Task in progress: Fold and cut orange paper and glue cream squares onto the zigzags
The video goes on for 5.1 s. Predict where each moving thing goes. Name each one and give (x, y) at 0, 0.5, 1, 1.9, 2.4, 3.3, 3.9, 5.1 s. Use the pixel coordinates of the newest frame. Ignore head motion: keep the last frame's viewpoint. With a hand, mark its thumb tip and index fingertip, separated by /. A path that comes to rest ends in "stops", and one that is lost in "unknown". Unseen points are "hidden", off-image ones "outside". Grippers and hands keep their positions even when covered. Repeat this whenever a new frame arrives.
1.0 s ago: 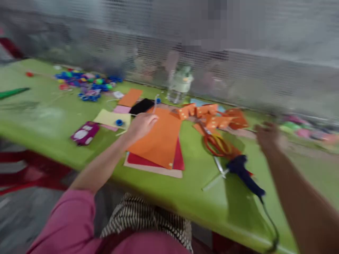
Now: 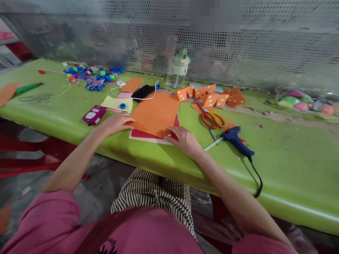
left hand: (134, 127)/(134, 122) (135, 127)/(134, 124) (135, 127)/(136, 123) (136, 127)/(136, 123) (136, 128)/(137, 123) (137, 128)/(139, 124) (135, 124)/(134, 124) (154, 137)/(153, 138)
right hand: (164, 136)/(164, 131) (156, 137)/(154, 134) (155, 134)/(154, 137) (156, 137)/(155, 138) (155, 134)/(157, 138) (140, 104)/(138, 108) (160, 139)/(161, 131) (181, 135)/(180, 130)

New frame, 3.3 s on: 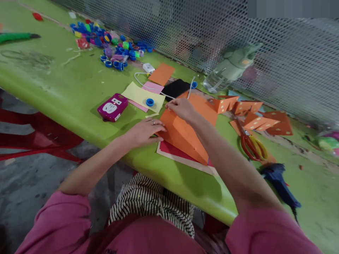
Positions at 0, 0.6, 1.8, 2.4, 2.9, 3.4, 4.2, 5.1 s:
orange paper sheet: (185, 131) (194, 127) (200, 144) (184, 159) (189, 154) (193, 166) (204, 162) (209, 169)
blue hot glue gun: (279, 182) (279, 182) (279, 182) (279, 182) (279, 182) (279, 182) (288, 188) (312, 201)
left hand: (164, 139)/(165, 132) (166, 136)/(161, 133) (212, 181)/(207, 180) (203, 198)/(215, 196) (223, 207)/(216, 200) unknown
right hand: (170, 105)/(165, 109) (192, 161)/(192, 149) (227, 169)/(226, 161) (234, 202)/(252, 216) (226, 204)/(222, 189) (233, 215)/(227, 204) (290, 196)/(288, 188) (245, 216)/(240, 213)

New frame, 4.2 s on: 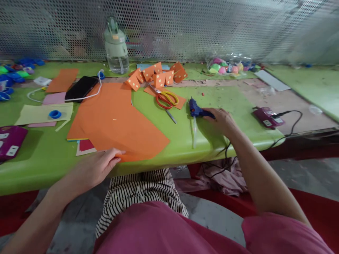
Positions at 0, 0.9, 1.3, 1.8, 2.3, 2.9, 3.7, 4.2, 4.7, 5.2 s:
orange paper sheet: (124, 132) (130, 135) (141, 135) (147, 126) (150, 125) (152, 125) (152, 125) (149, 124) stops
blue hot glue gun: (199, 111) (211, 111) stops
left hand: (119, 159)/(121, 156) (116, 141)/(112, 145) (129, 136)/(126, 135) (140, 121)/(135, 119) unknown
right hand: (200, 116)/(199, 111) (165, 149)/(165, 149) (178, 146)/(177, 147) (184, 139)/(182, 140) (189, 141)/(186, 140) (187, 138)/(189, 140) (187, 136)/(189, 140) (187, 137)/(187, 137) (188, 138)/(184, 136) (191, 144)/(187, 138)

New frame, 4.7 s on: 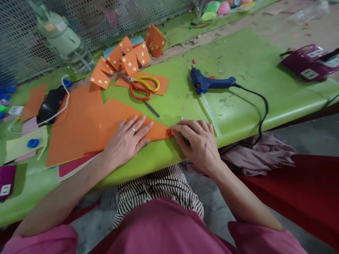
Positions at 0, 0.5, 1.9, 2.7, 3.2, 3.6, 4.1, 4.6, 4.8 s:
left hand: (150, 140)/(152, 123) (147, 141)/(150, 125) (152, 151)/(154, 125) (156, 154)/(152, 124) (157, 153)/(152, 124) (157, 153)/(154, 123) (154, 154)/(155, 124) (155, 167)/(159, 130) (156, 168)/(155, 126)
right hand: (176, 132)/(171, 130) (179, 138)/(172, 133) (178, 146)/(170, 139) (176, 144)/(173, 129) (176, 145)/(170, 134) (175, 143)/(171, 138) (173, 147)/(171, 142) (174, 150)/(175, 140) (177, 144)/(181, 132)

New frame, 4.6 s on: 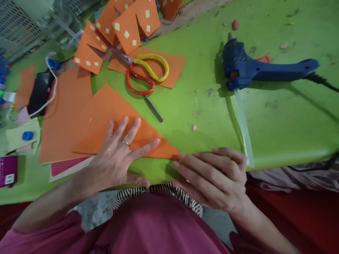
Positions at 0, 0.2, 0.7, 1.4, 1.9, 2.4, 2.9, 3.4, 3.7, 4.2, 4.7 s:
orange paper sheet: (117, 125) (117, 127) (111, 128) (106, 127) (104, 128) (106, 126) (105, 127) (106, 127) (107, 127) (107, 132) (99, 139)
right hand: (174, 171)/(177, 160) (180, 163)/(188, 149) (179, 167)/(179, 155) (162, 163)/(160, 140) (174, 176)/(178, 163) (180, 176)/(174, 151) (168, 186)/(157, 153) (192, 214)/(180, 175) (180, 197)/(176, 170) (155, 180)/(136, 170) (153, 179)/(134, 170)

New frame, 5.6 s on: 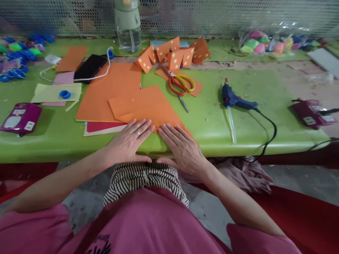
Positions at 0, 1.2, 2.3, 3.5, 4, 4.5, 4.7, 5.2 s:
orange paper sheet: (148, 111) (151, 48) (142, 124) (167, 78) (159, 131) (160, 123) (158, 117) (154, 126)
left hand: (153, 163)/(155, 128) (132, 57)/(135, 64) (126, 84)/(123, 90) (114, 105)/(114, 96) (123, 155)/(140, 138) (130, 138)/(127, 140) (127, 133)/(122, 137) (119, 141)/(128, 137)
right hand: (155, 162)/(157, 128) (238, 79)/outside (152, 112)/(165, 117) (184, 85)/(187, 85) (174, 119)/(177, 108) (180, 142)/(173, 140) (177, 126)/(177, 129) (185, 120)/(171, 121)

